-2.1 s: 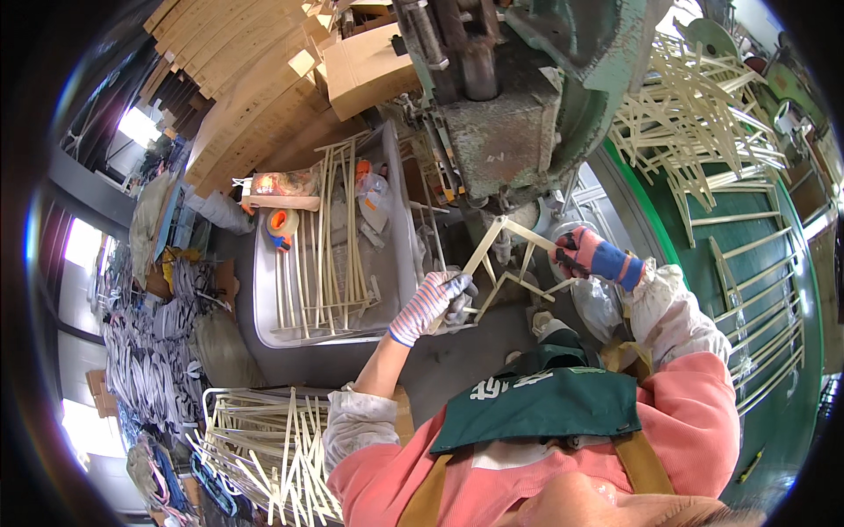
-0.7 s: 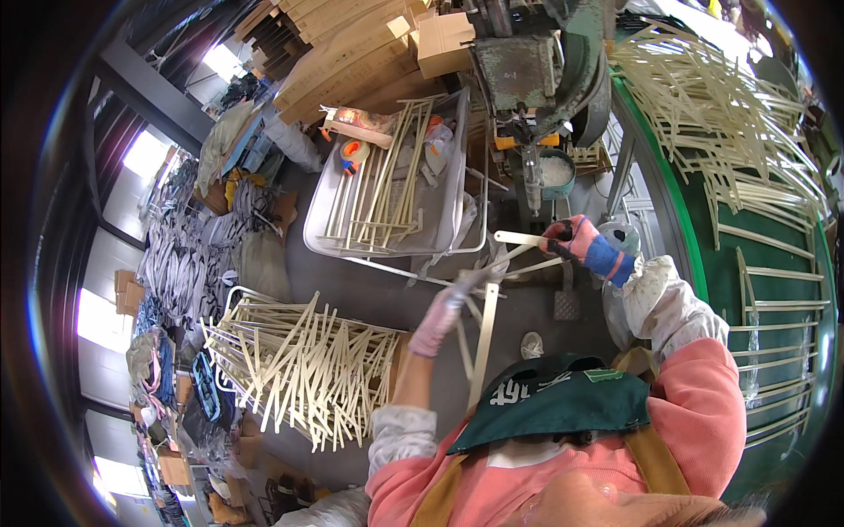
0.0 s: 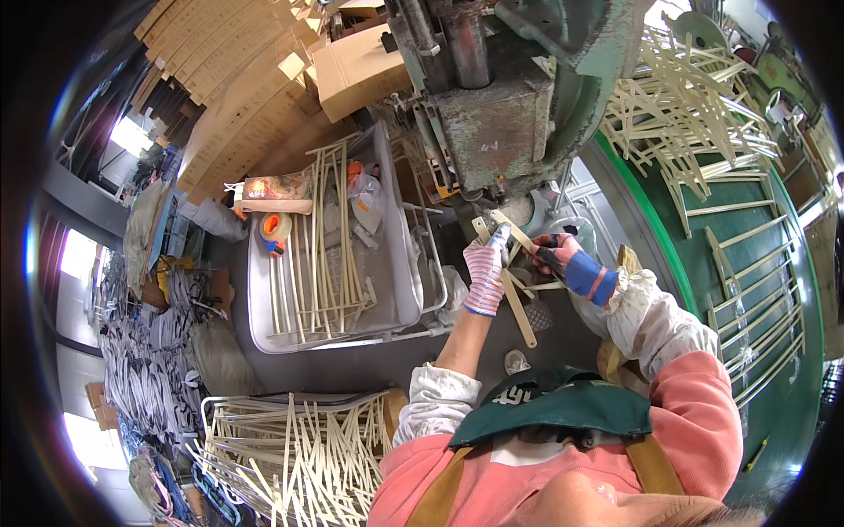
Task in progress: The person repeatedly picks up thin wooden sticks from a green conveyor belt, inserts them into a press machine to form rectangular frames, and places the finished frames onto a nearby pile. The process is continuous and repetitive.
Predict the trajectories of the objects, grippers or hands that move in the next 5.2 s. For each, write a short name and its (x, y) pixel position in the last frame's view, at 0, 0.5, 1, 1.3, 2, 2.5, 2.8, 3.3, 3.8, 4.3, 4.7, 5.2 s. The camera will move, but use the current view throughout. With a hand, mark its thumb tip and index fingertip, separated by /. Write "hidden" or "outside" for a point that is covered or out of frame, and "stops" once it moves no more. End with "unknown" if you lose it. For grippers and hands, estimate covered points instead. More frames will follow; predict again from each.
cream hinged stick frame: (514, 267) (507, 284) (515, 282) (512, 278) (517, 284) (510, 283) (507, 276) (505, 276) (505, 277) (504, 271) stops
left hand: (504, 228)/(503, 242) (499, 248)/(493, 271) (493, 251)/(494, 239) (492, 250)/(498, 255) (494, 243)/(492, 228) (491, 236)/(494, 221) (493, 230)/(500, 224) (487, 233)/(492, 223) (494, 230)/(500, 221) (497, 235)/(494, 218) (468, 287)/(475, 300) (464, 283)/(469, 297)
right hand: (533, 243)/(530, 246) (501, 215)/(500, 210) (511, 214)/(506, 208) (507, 215)/(498, 208) (504, 231)/(495, 224) (498, 224)/(499, 239) (500, 224)/(503, 235) (500, 229)/(496, 232) (498, 212)/(498, 225) (514, 258)/(506, 226) (554, 248)/(556, 243) (553, 243)/(558, 243)

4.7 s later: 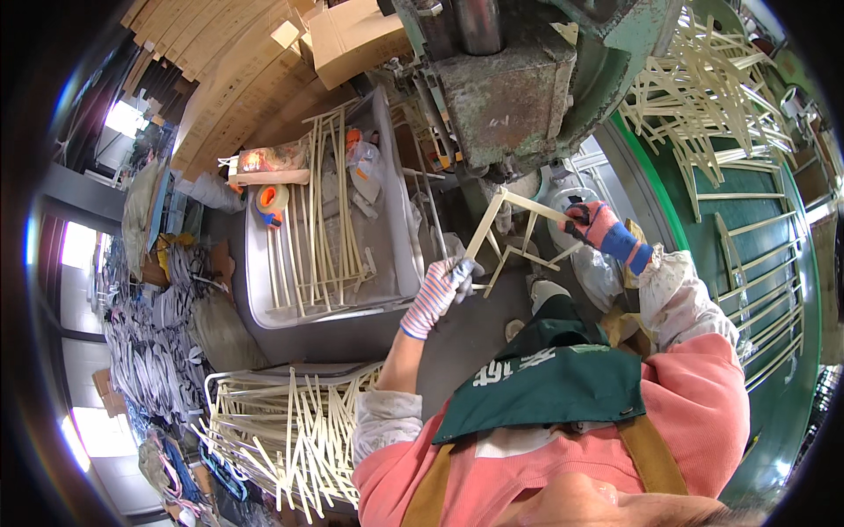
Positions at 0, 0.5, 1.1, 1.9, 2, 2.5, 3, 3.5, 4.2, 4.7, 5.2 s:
cream hinged stick frame: (509, 237) (510, 239) (518, 260) (728, 367) (733, 370) (778, 230) (745, 55) (753, 90) (704, 103) stops
cream two-rod stick frame section: (761, 294) (761, 294) (761, 294) (761, 294) (761, 294) (761, 294) (761, 294) (761, 294) (761, 294) (748, 313) (788, 314)
cream two-rod stick frame section: (766, 324) (766, 324) (766, 324) (766, 324) (766, 324) (766, 324) (766, 324) (766, 324) (766, 324) (757, 342) (793, 335)
left hand: (471, 264)/(477, 277) (467, 260)/(471, 274) (449, 301)/(444, 298) (720, 343)/(735, 330) (725, 342)/(741, 331) (800, 304)/(798, 297) (731, 55)/(731, 38) (702, 36)/(697, 22) (731, 252)/(737, 243) (708, 244)/(709, 237) (704, 241)/(707, 235)
right hand: (561, 225)/(564, 219) (561, 220)/(566, 219) (617, 265)/(626, 250) unknown

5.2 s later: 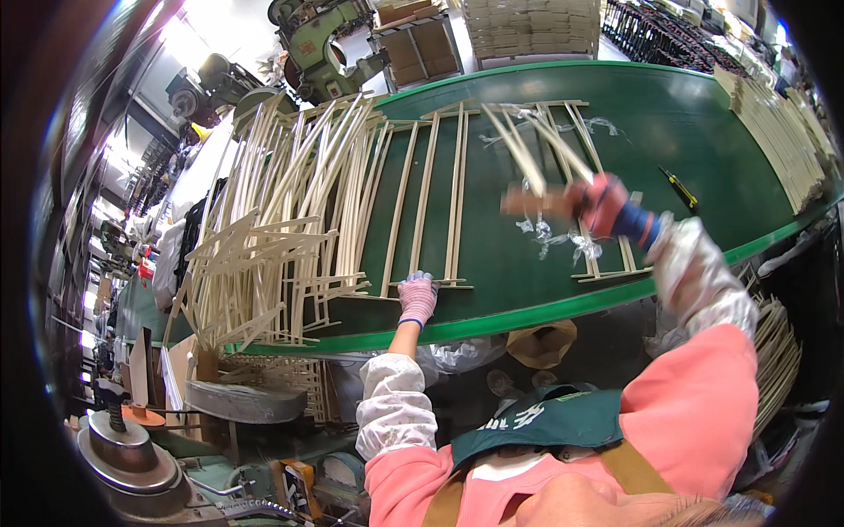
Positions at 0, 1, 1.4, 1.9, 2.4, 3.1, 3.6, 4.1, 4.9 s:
cream two-rod stick frame section: (534, 158) (460, 299) (439, 418) (449, 439) outside outside (444, 526) outside (414, 496)
cream two-rod stick frame section: (559, 154) (481, 315) (439, 413) (440, 438) outside (440, 498) (440, 327) (392, 464) (387, 508)
cream two-rod stick frame section: (440, 195) (429, 223) stops
left hand: (432, 288)/(427, 281) (590, 288)/(538, 272) (469, 436)/(410, 448) (404, 482)/(399, 472) outside outside outside outside/(387, 526) (352, 511)/(364, 516)
right hand: (575, 202)/(571, 201) (627, 171)/(599, 136) (437, 435)/(431, 431) (412, 481)/(410, 476) (431, 432)/(430, 435) (443, 303)/(446, 299) (367, 144)/(340, 141) (372, 468)/(362, 472) (360, 480)/(353, 485)

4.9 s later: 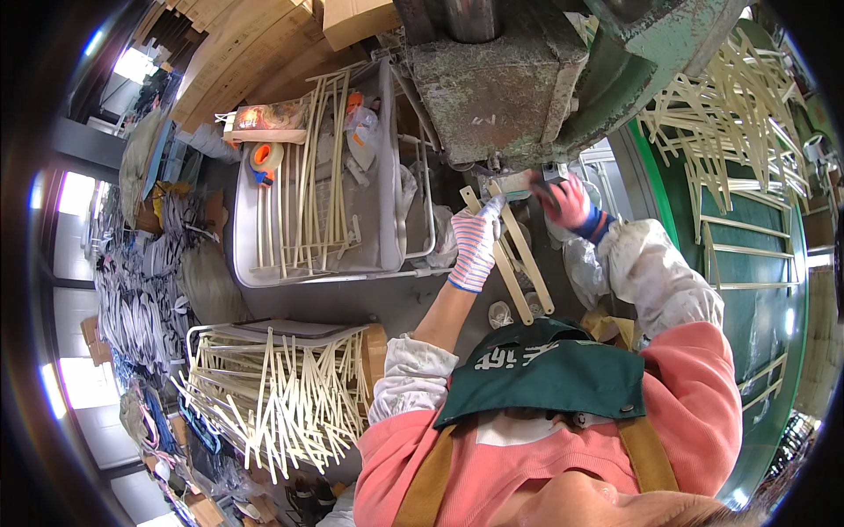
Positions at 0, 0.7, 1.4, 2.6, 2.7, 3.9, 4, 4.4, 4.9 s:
cream two-rod stick frame section: (498, 260) (476, 273) (476, 252) (465, 236) (463, 235) (417, 289) (412, 294) (456, 333) (522, 381)
cream two-rod stick frame section: (521, 248) (525, 241) (534, 231) (523, 233) (520, 231) (474, 347) (446, 366) (501, 359) (527, 333)
left hand: (500, 199)/(498, 216) (464, 220)/(472, 204) (492, 198)/(497, 185) (451, 248)/(457, 262) (447, 243)/(451, 259) (373, 308)/(359, 300) (295, 329)/(291, 325) (301, 407)/(308, 405) (549, 350)/(545, 343)
right hand: (535, 202)/(527, 193) (499, 173)/(494, 170) (507, 179)/(501, 164) (544, 222)/(538, 226) (546, 219)/(539, 226) (575, 238)/(569, 240) (585, 248)/(582, 249) (610, 240)/(592, 237) (537, 301)/(527, 297)

